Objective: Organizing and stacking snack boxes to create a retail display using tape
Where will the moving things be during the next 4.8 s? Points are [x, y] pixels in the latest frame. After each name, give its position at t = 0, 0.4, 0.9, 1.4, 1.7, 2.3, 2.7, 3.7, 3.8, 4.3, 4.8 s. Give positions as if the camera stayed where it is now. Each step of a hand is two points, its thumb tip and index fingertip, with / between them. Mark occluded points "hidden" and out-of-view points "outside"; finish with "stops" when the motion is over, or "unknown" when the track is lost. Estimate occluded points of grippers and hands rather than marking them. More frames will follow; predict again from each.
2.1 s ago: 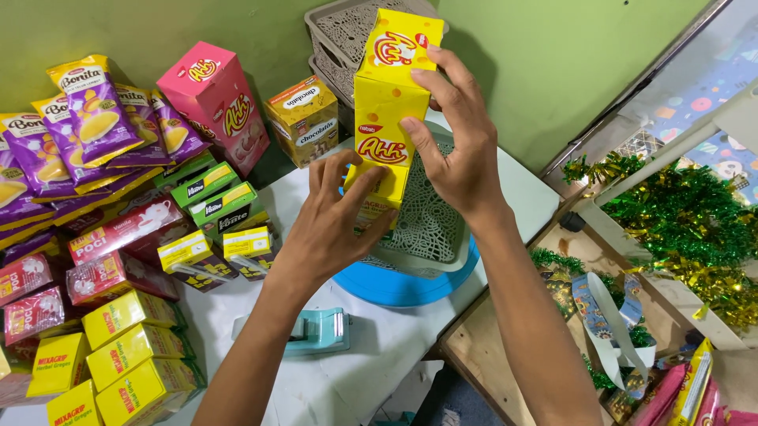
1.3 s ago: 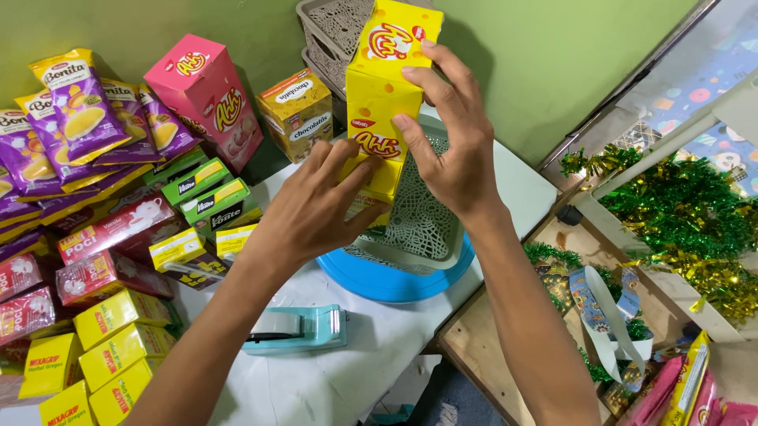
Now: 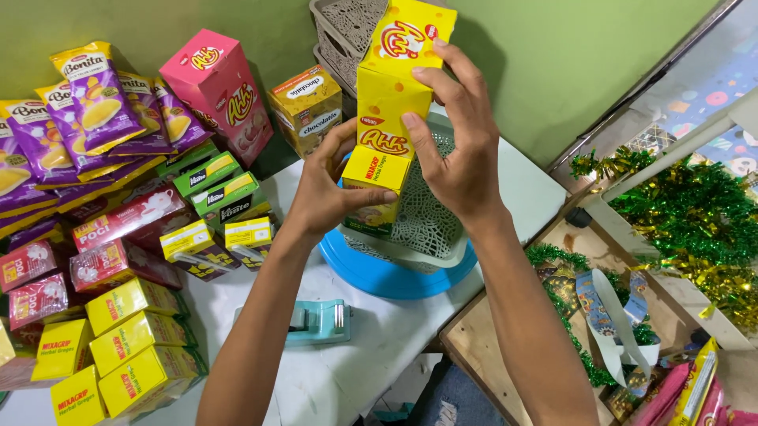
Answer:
large yellow Ahh snack box: [397, 92] [394, 90] [394, 76] [394, 76] [395, 76] [427, 90] [438, 93] [442, 92] [442, 89] [435, 90] [433, 86]
small yellow Mixagrip box: [374, 183] [371, 183] [367, 184] [367, 184] [367, 184] [356, 141] [365, 122] [369, 116] [369, 114] [361, 124] [359, 130]
small yellow Mixagrip box: hidden hidden hidden hidden hidden [474, 126] [481, 144] [484, 154] [485, 153] [482, 140] [477, 129]
left hand: [396, 199]/[371, 121] [388, 201]/[362, 122] [314, 190]/[309, 140] [334, 267]/[343, 263] [339, 277]/[350, 273] [328, 272]/[344, 255] [319, 273]/[339, 249] [313, 236]/[335, 206] [311, 246]/[334, 207] [333, 236]/[324, 194] [364, 179]/[307, 105]
right hand: [414, 112]/[418, 74] [408, 111]/[414, 76] [442, 112]/[469, 51] [495, 215]/[484, 224] [485, 230]/[480, 217] [507, 232]/[497, 236] [509, 231]/[495, 233] [501, 232]/[503, 221] [500, 231]/[503, 221] [501, 232]/[493, 233] [492, 231]/[493, 216]

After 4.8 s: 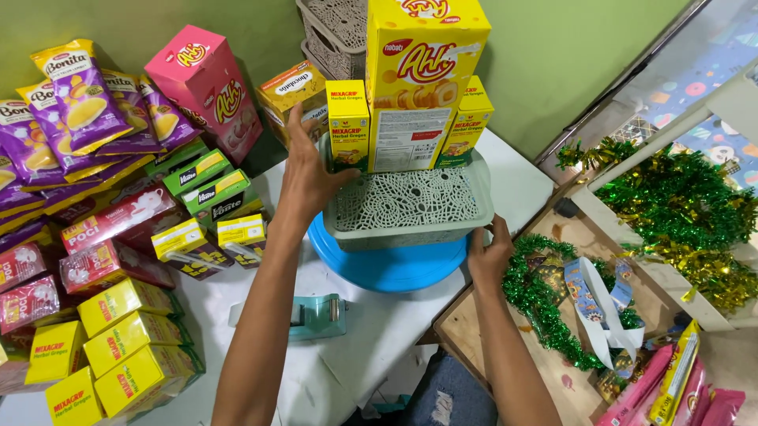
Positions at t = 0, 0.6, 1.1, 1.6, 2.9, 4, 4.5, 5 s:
left hand: [355, 175]/[295, 101] [359, 176]/[305, 106] [361, 176]/[309, 103] [351, 178]/[293, 109] [355, 172]/[317, 117] [332, 240]/[324, 240] [332, 283]/[330, 273] [354, 306]/[347, 284]
right hand: [483, 222]/[483, 207] [475, 223]/[478, 207] [475, 224]/[478, 206] [476, 224]/[478, 207] [460, 164]/[469, 156] [481, 233]/[486, 224] [479, 247]/[480, 237] [485, 240]/[490, 233]

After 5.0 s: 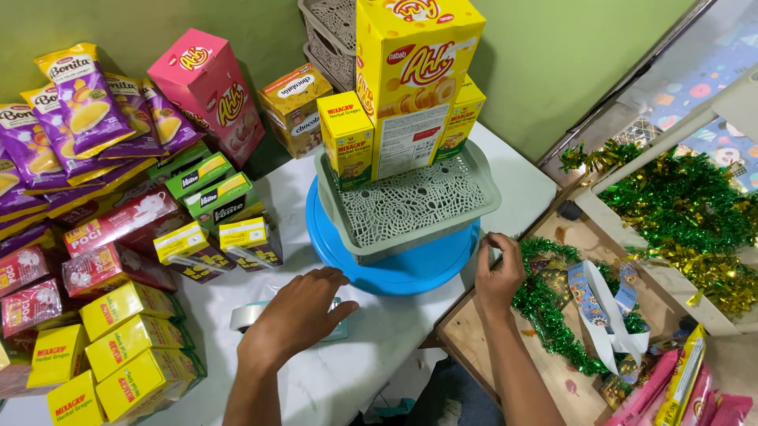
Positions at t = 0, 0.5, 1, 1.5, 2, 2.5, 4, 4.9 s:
large yellow Ahh snack box: [415, 85] [406, 84] [403, 85] [403, 85] [393, 87] [384, 82] [387, 113] [423, 128]
small yellow Mixagrip box: [347, 140] [347, 153] [346, 155] [346, 154] [350, 167] [361, 182] [425, 199] [474, 176]
small yellow Mixagrip box: [461, 118] [451, 110] [448, 108] [448, 108] [439, 99] hidden [331, 118] [344, 163]
left hand: [354, 306]/[347, 284] [349, 300]/[346, 283] [342, 287]/[337, 269] [346, 287]/[338, 268] [332, 287]/[339, 258] [334, 275]/[341, 280] [319, 278]/[350, 250] [342, 280]/[357, 264]
right hand: [486, 242]/[491, 234] [476, 244]/[480, 235] [474, 244]/[475, 237] [470, 242]/[471, 232] [480, 241]/[477, 232] [484, 235]/[477, 236] [480, 237]/[474, 238] [481, 244]/[472, 241]

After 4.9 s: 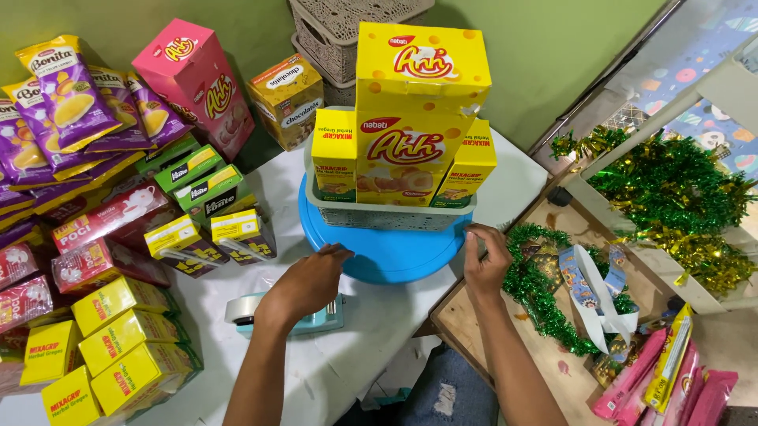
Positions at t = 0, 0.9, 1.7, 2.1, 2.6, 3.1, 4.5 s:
large yellow Ahh snack box: [413, 116] [437, 109] [433, 113] [414, 116] [409, 133] stops
small yellow Mixagrip box: [465, 163] [480, 138] [479, 147] [467, 162] stops
small yellow Mixagrip box: [335, 154] [366, 179] [355, 174] [336, 156] [334, 153] stops
left hand: [336, 270]/[351, 255] [356, 281]/[360, 264] [339, 267]/[339, 243] [344, 268]/[347, 245] [288, 211]/[284, 193] [337, 181]/[313, 139] [333, 177]/[309, 142]
right hand: [474, 231]/[465, 229] [480, 228]/[476, 213] [471, 229]/[469, 222] [475, 229]/[469, 225] [495, 221]/[510, 201] [454, 194]/[493, 146] [451, 183]/[477, 159]

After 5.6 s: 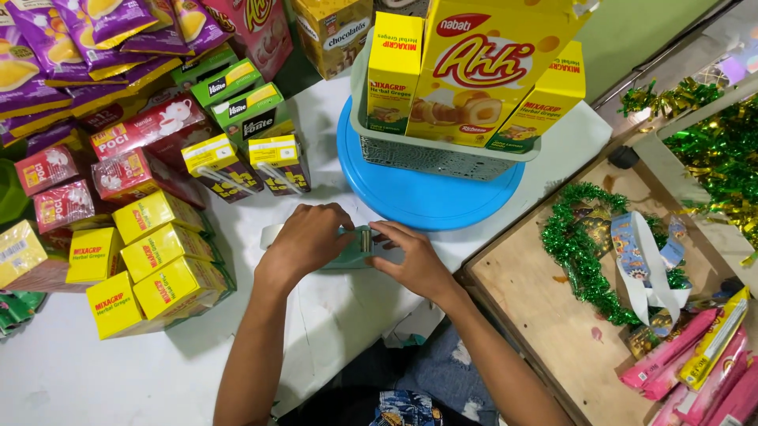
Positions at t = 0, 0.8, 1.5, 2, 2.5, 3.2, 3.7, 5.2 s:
strip of clear tape: hidden hidden [360, 236] [355, 234] [360, 238] [370, 242] [370, 241] [456, 238]
left hand: [346, 235]/[351, 231] [343, 233]/[352, 231] [343, 234]/[351, 231] [309, 248]/[316, 221] [301, 248]/[313, 228] [307, 248]/[321, 229] [309, 249]/[322, 229] [376, 257]/[370, 214]
right hand: [371, 259]/[368, 222] [368, 262]/[369, 224] [364, 236]/[364, 237] [367, 236]/[366, 241] [371, 238]/[369, 240] [378, 237]/[378, 242] [375, 234]/[377, 241] [459, 235]/[453, 229]

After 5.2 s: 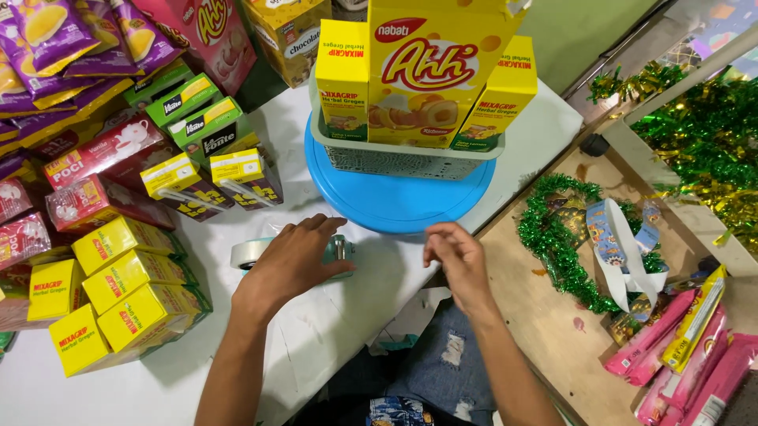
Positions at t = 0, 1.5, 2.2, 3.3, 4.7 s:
strip of clear tape: [431, 240] [536, 149] [525, 132] [508, 125] [484, 113]
left hand: [350, 267]/[342, 223] [407, 128]/[399, 118] [470, 106]/[372, 69] [480, 100]/[395, 72] [447, 109]/[388, 77]
right hand: [433, 237]/[428, 231] [526, 147]/[585, 134] [519, 137]/[562, 114] [514, 127]/[510, 121] [484, 119]/[482, 109]

